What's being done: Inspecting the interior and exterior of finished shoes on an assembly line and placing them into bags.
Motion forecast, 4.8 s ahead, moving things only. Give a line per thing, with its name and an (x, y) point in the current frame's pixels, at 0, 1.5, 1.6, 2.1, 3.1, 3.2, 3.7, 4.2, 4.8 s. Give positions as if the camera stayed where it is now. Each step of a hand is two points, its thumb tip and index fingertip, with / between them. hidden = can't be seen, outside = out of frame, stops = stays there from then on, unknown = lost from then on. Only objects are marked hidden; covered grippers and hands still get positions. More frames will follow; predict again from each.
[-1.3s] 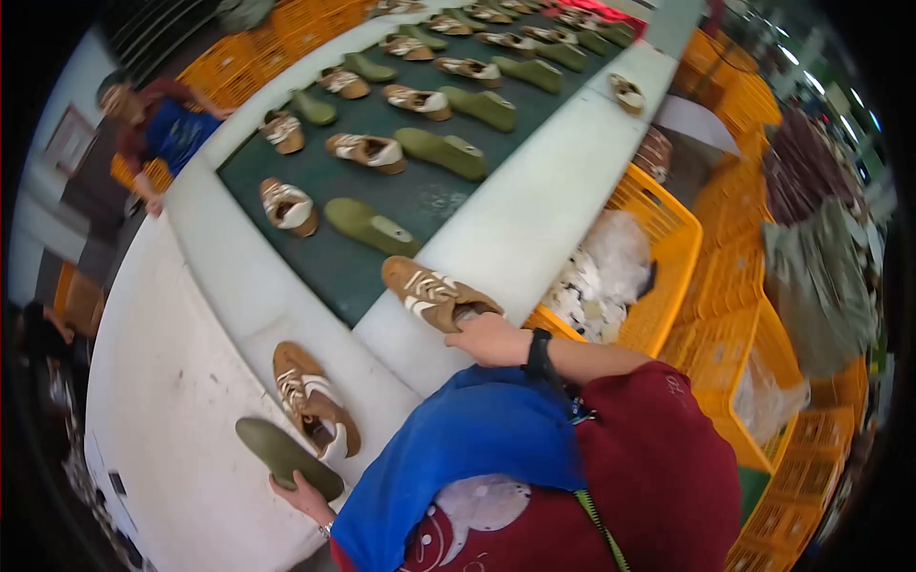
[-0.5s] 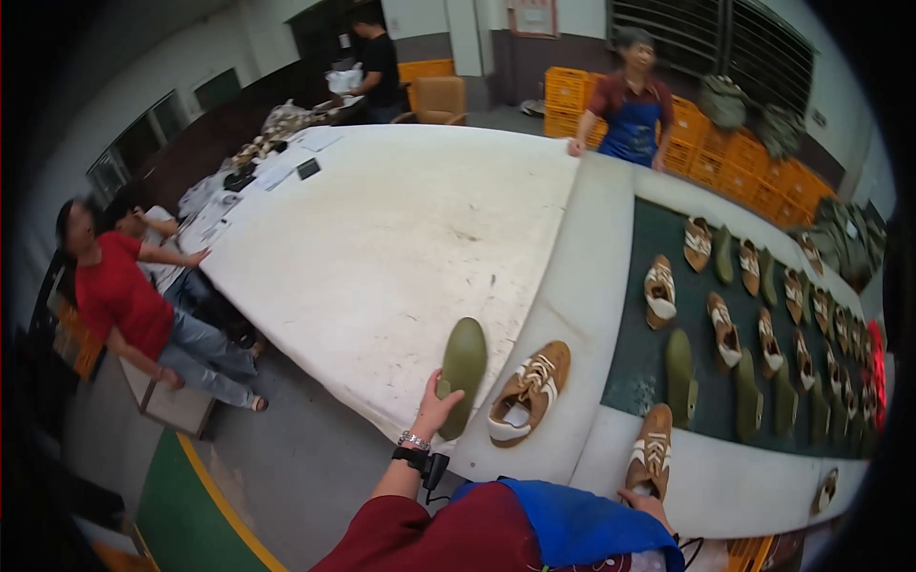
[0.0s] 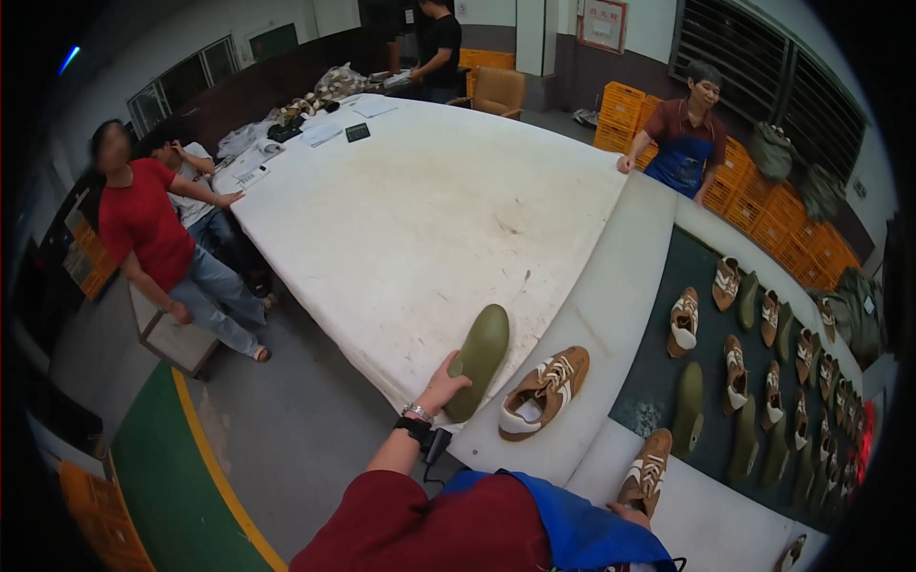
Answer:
green shoe last: (478, 360) (655, 372) (654, 369) (636, 358) stops
left hand: (469, 381)/(458, 351) (499, 407)/(506, 389) (496, 408)/(500, 387) (511, 433)/(510, 388) unknown
right hand: (608, 521)/(610, 508) (635, 386)/(661, 363) (632, 392)/(651, 364) (625, 386)/(633, 365) stops

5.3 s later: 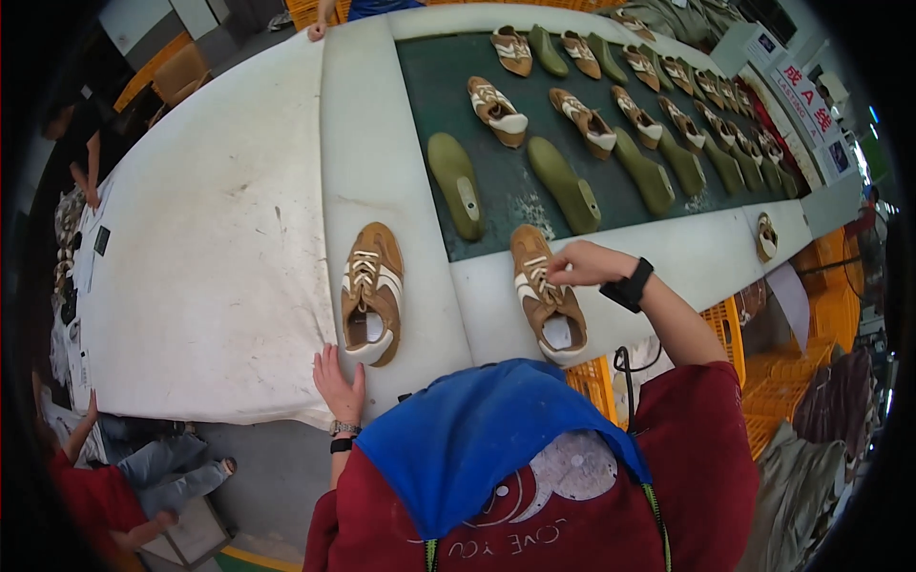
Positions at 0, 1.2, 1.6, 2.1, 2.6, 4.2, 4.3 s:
tan sneaker with white stripes: (547, 292) (488, 194) (423, 117) (420, 109) (432, 110) stops
tan sneaker with white stripes: (371, 293) (374, 289) (374, 288) (374, 291) (374, 293) (503, 305) (505, 303)
left hand: (357, 367)/(334, 348) (387, 356)/(370, 341) (389, 362)/(370, 348) (389, 372)/(370, 355) (388, 368)/(369, 352) (472, 365)/(474, 345) (477, 363)/(479, 344)
right hand: (554, 283)/(554, 278) (504, 233)/(508, 216) (425, 124)/(430, 128) (436, 129)/(428, 116) (454, 150)/(440, 139) (563, 337)/(576, 311) (562, 339)/(576, 310)

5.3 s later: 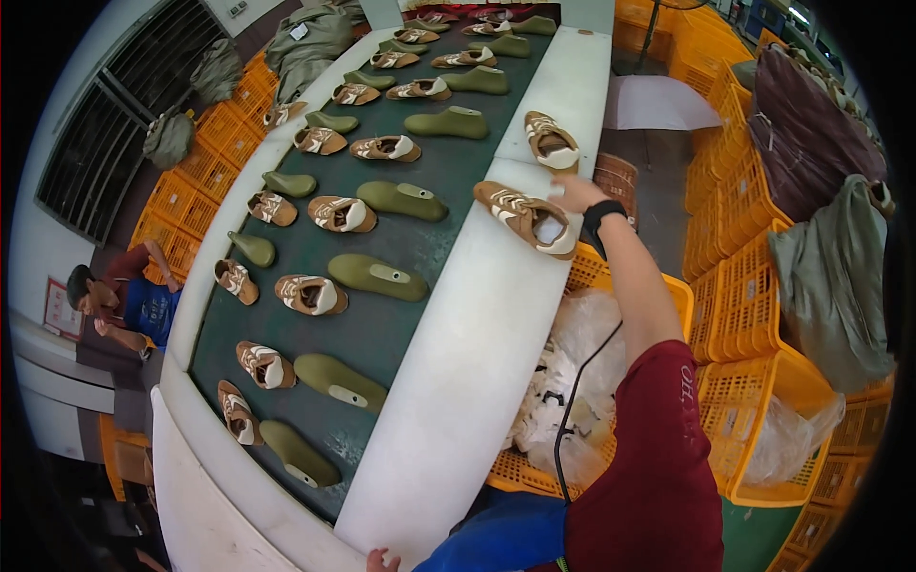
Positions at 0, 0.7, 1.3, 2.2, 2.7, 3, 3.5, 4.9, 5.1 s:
tan sneaker with white stripes: (551, 142) (587, 148) (528, 299) outside outside outside outside outside outside
left hand: (396, 561)/(385, 551) (392, 562)/(387, 557) outside outside outside outside outside unknown
right hand: (555, 201)/(556, 191) (579, 175)/(586, 163) (533, 329)/(544, 319) outside outside outside outside outside outside

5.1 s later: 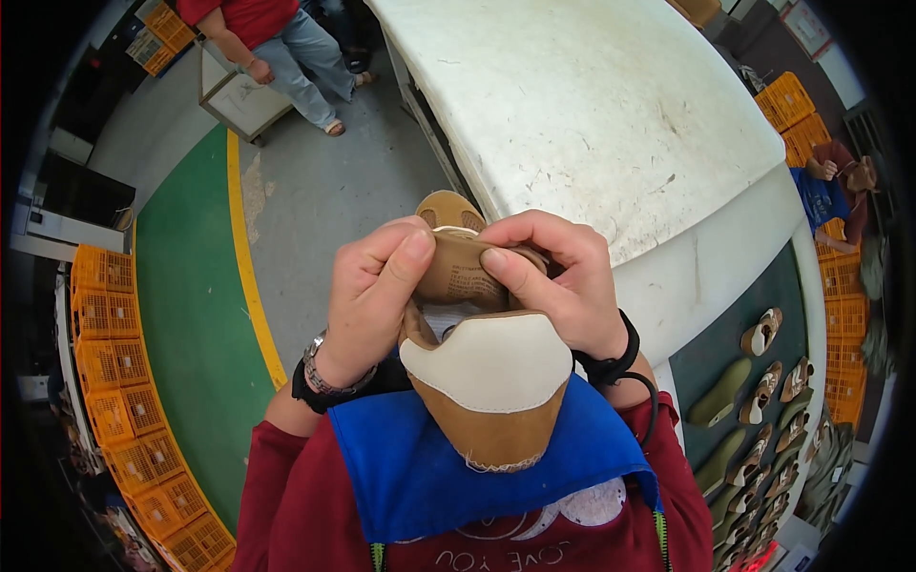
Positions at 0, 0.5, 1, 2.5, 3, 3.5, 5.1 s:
tan sneaker with white stripes: (477, 332) (484, 323) (529, 325) (553, 323) (554, 317) (557, 314) (577, 290)
left hand: (427, 237)/(433, 272) (430, 219)/(447, 241) (483, 231)/(510, 255) (525, 223)/(545, 238) (526, 218)/(546, 233) (530, 211)/(551, 231) (546, 183)/(558, 217)
right hand: (491, 259)/(484, 246) (490, 311)/(483, 247) (549, 253)/(539, 244) (578, 250)/(570, 241) (581, 246)/(573, 237) (584, 238)/(574, 233) (584, 216)/(583, 211)

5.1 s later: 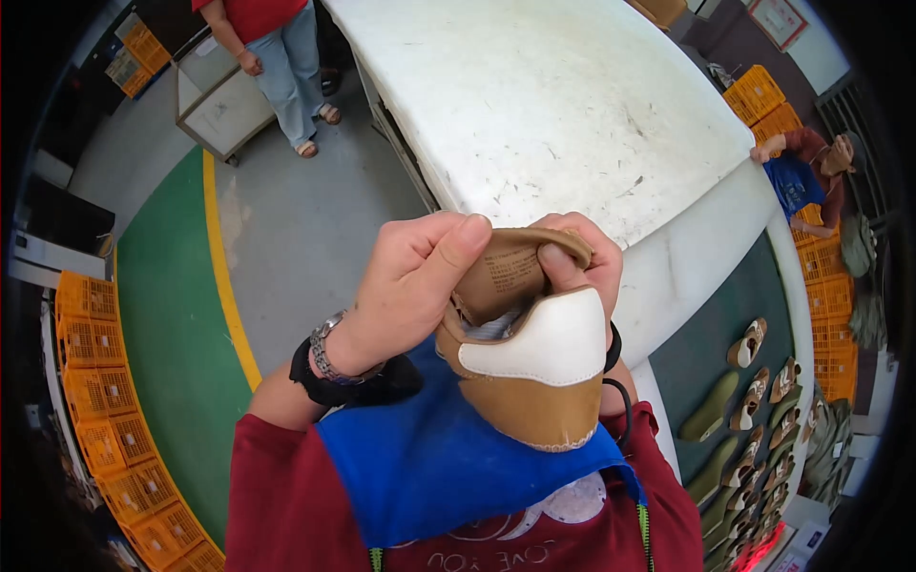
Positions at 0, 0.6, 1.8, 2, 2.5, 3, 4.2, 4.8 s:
tan sneaker with white stripes: (521, 333) (535, 336) (544, 328) (542, 328) (541, 321) (543, 320) (632, 357) (640, 338)
left hand: (474, 220)/(496, 254) (494, 212)/(515, 264) (500, 196)/(495, 263) (500, 193)/(496, 261) (496, 191)/(521, 241) (499, 196)/(526, 238) (653, 285)/(649, 310) (654, 278)/(647, 298)
right hand: (528, 248)/(528, 241) (553, 251)/(549, 243) (565, 241)/(560, 230) (567, 237)/(561, 230) (562, 235)/(558, 228) (564, 235)/(561, 229) (662, 319)/(655, 321) (668, 310)/(664, 311)

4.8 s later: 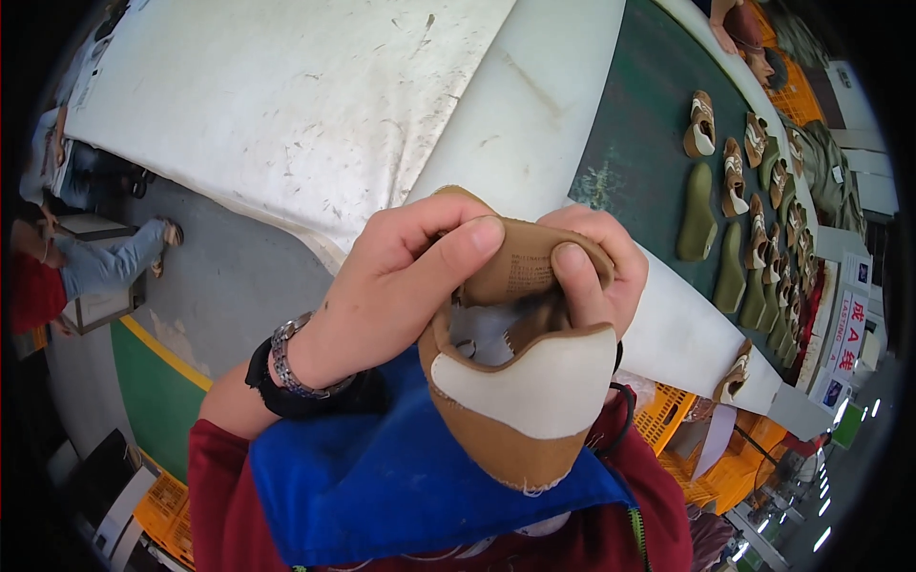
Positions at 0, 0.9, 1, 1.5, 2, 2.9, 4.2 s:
tan sneaker with white stripes: (517, 347) (490, 384) (489, 385) (481, 385) (484, 384) (128, 376) (235, 539)
left hand: (487, 234)/(506, 250) (462, 262)/(494, 285) (461, 262)/(493, 285) (449, 259)/(482, 283) (456, 257)/(483, 291) (158, 407)/(117, 395) (252, 561)/(272, 563)
right hand: (552, 257)/(549, 251) (533, 290)/(530, 283) (534, 291)/(530, 283) (527, 287)/(522, 279) (532, 285)/(526, 276) (133, 332)/(111, 335) (202, 512)/(207, 515)

